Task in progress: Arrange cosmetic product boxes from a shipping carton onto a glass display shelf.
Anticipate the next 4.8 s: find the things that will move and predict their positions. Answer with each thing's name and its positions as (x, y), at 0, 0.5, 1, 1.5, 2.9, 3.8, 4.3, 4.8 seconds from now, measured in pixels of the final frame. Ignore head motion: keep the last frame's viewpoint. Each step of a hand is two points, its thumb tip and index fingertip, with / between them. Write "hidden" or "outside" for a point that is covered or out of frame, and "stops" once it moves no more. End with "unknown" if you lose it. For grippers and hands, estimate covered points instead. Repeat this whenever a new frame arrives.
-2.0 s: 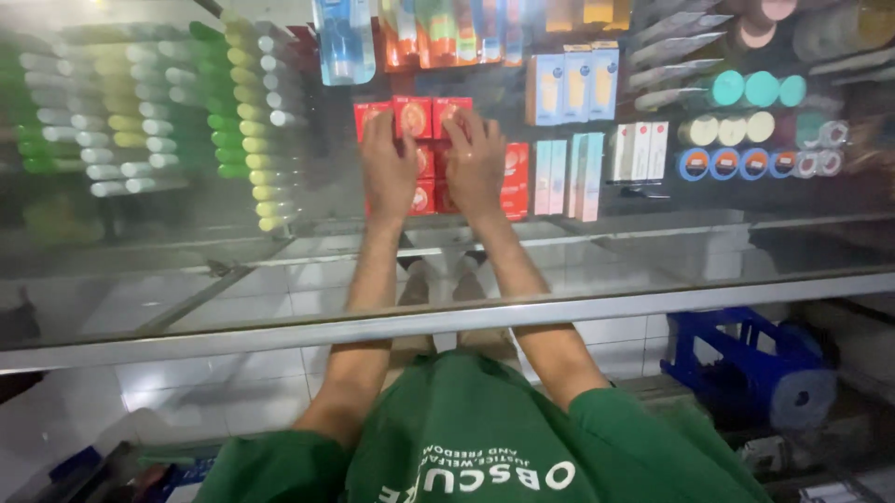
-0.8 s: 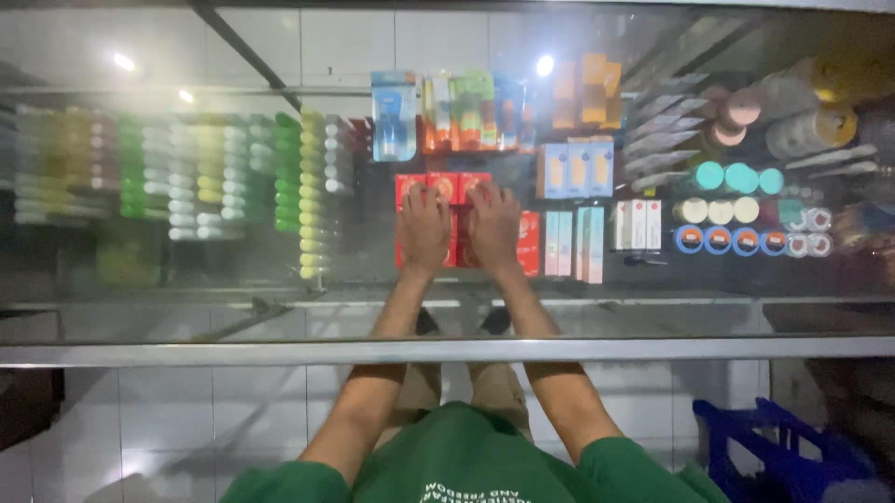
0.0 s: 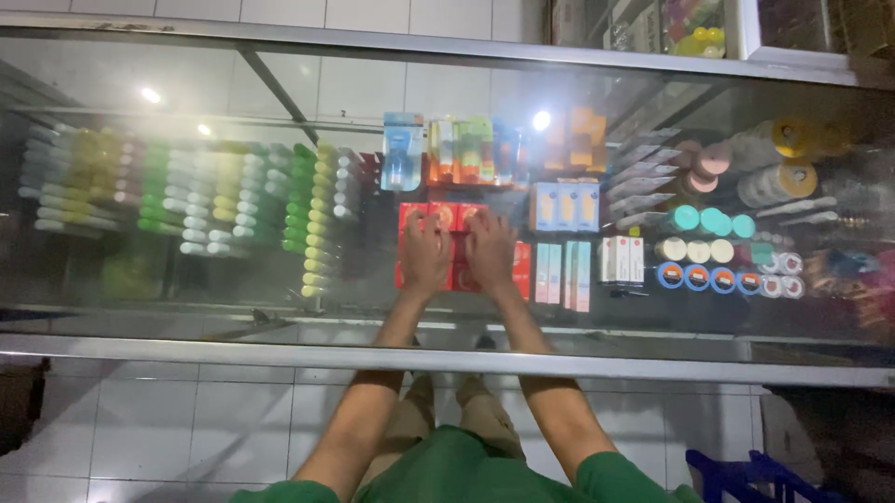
left hand: (446, 228)/(438, 218) (382, 374)/(382, 363) outside outside outside outside outside outside
right hand: (471, 237)/(467, 224) (405, 386)/(413, 395) outside outside outside outside outside outside

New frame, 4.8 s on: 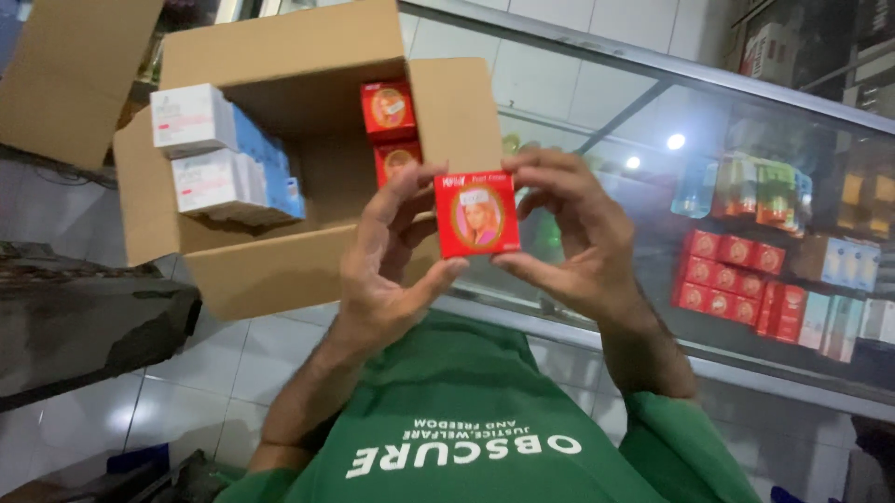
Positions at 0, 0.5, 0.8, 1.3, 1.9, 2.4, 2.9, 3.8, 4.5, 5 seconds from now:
red cream box: (477, 214) (554, 377) (576, 442) (665, 394) (732, 227) (730, 197) (723, 197) (712, 193) (744, 206) (744, 206)
left hand: (462, 271)/(413, 171) (508, 388)/(510, 311) (527, 436)/(538, 380) (614, 397)/(634, 360) (683, 250)/(675, 217) (671, 218)/(685, 182) (681, 210)/(679, 179) (677, 208)/(670, 176) (713, 212)/(697, 182) (633, 361)/(632, 354)
right hand: (494, 263)/(520, 176) (540, 382)/(550, 330) (557, 448)/(571, 398) (631, 405)/(651, 369) (738, 257)/(757, 236) (723, 230)/(736, 212) (724, 229)/(736, 210) (719, 225)/(729, 212) (733, 238)/(772, 206) (651, 368)/(644, 358)

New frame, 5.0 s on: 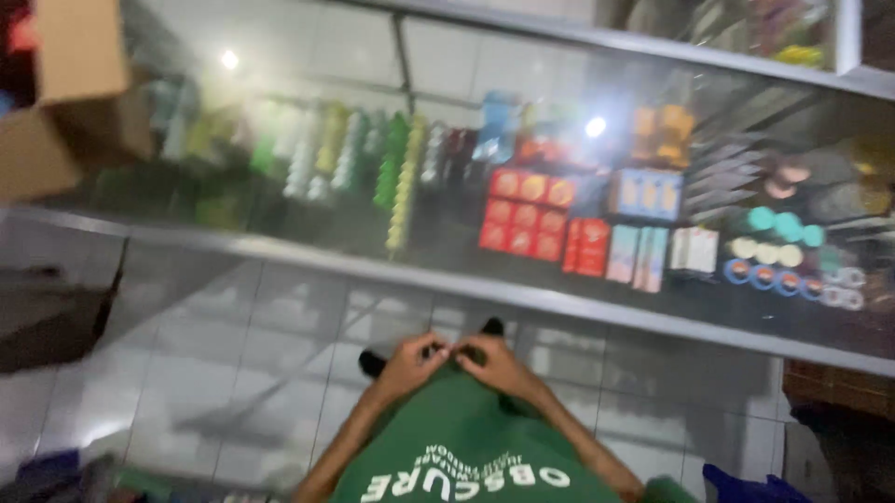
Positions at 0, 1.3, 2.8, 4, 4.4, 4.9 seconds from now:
red cream box: hidden (84, 139) (135, 159) (355, 388) (448, 418) (542, 355)
left hand: (445, 355)/(447, 349) outside (101, 176)/(113, 187) (315, 394)/(357, 349) (415, 436)/(455, 384) (524, 371)/(531, 330)
right hand: (461, 361)/(457, 352) (164, 237)/(122, 212) (144, 211)/(97, 113) (326, 423)/(398, 377) (424, 444)/(479, 409) (539, 371)/(573, 347)

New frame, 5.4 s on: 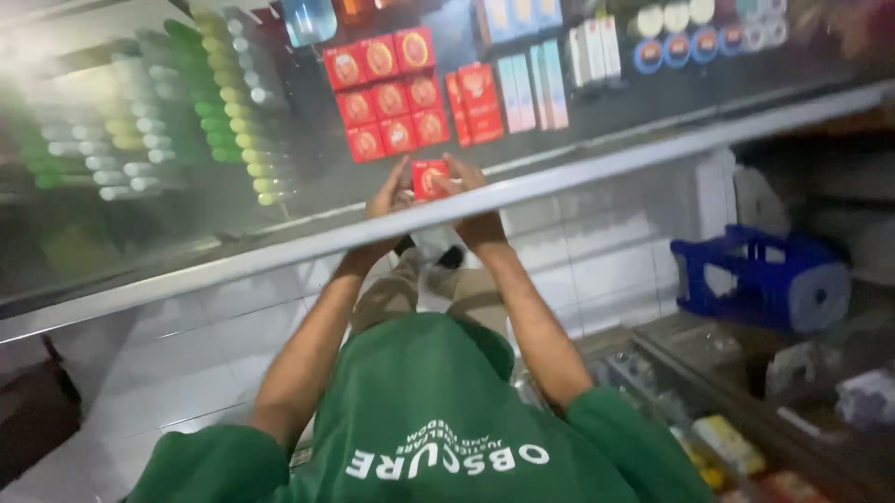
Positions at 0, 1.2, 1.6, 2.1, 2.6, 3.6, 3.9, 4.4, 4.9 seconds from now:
red cream box: (432, 180) (434, 82) (435, 92) (422, 85) (412, 91) (400, 171) stops
left hand: (421, 207)/(399, 158) (419, 112)/(414, 105) (424, 117)/(417, 116) (412, 107)/(412, 115) (402, 110)/(397, 104) (331, 416)/(338, 404) outside/(274, 491) outside outside
right hand: (428, 199)/(432, 177) (439, 105)/(442, 82) (444, 111)/(444, 90) (418, 110)/(418, 99) (424, 119)/(425, 116) (343, 424)/(317, 408) (287, 502)/(267, 485) (203, 487)/(173, 466) outside

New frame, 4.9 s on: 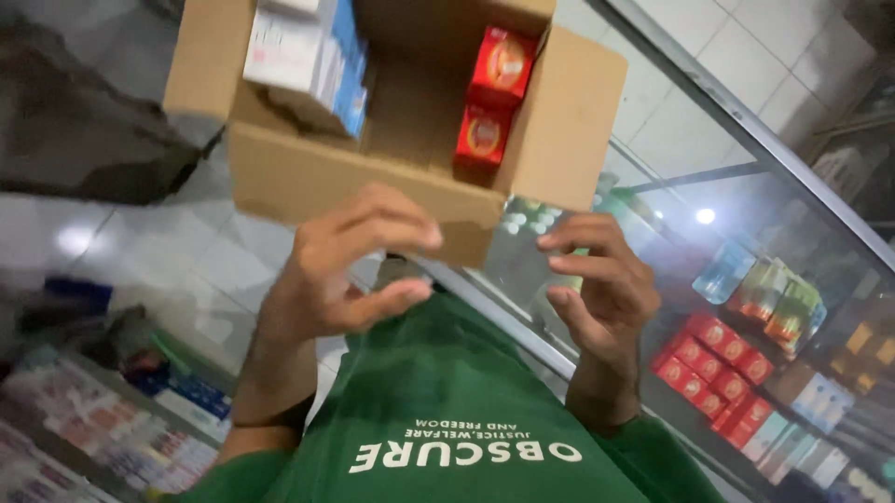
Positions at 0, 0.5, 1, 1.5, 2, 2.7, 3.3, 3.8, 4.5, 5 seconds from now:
red cream box: (503, 63) outside outside outside (469, 157) outside (683, 389) (749, 356) (754, 359) (741, 356)
left hand: (432, 291)/(437, 248) (427, 121)/(422, 59) (424, 115)/(424, 49) (430, 63)/outside (418, 236)/(466, 143) outside (652, 373)/(649, 355) (718, 345)/(710, 327) (721, 337)/(706, 327) (716, 338)/(703, 332)
right hand: (547, 284)/(546, 262) (458, 106)/(479, 26) (471, 68)/(486, 13) (459, 58)/outside (444, 217)/(464, 193) outside (661, 446)/(684, 444) (721, 379)/(743, 365) (721, 377)/(737, 365) (710, 368)/(724, 356)

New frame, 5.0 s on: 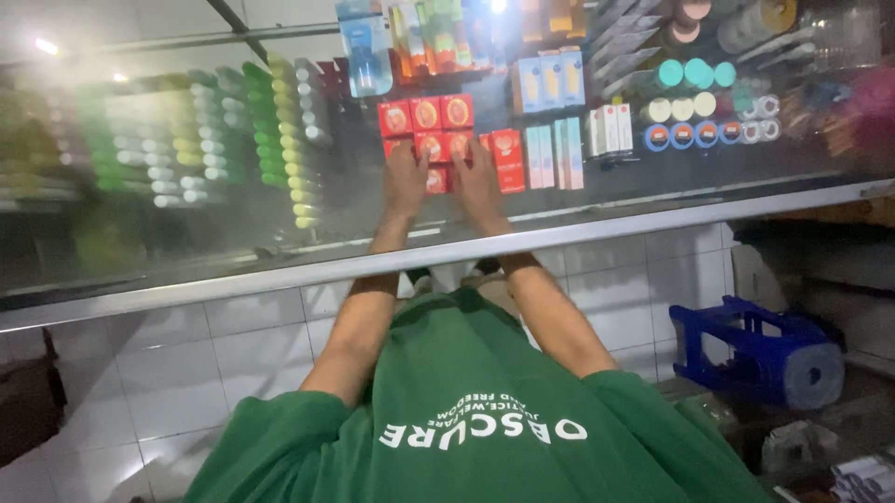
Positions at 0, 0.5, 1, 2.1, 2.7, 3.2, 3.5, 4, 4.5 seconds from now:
red cream box: (431, 147) (426, 152) (422, 145) (445, 167) stops
left hand: (424, 147)/(417, 152) (420, 154)/(413, 149) (418, 150)/(414, 154) (441, 317)/(441, 309) outside outside outside outside outside
right hand: (457, 170)/(454, 151) (452, 176)/(450, 161) (447, 171)/(445, 156) (443, 315)/(447, 307) (272, 499)/(260, 488) outside outside outside outside

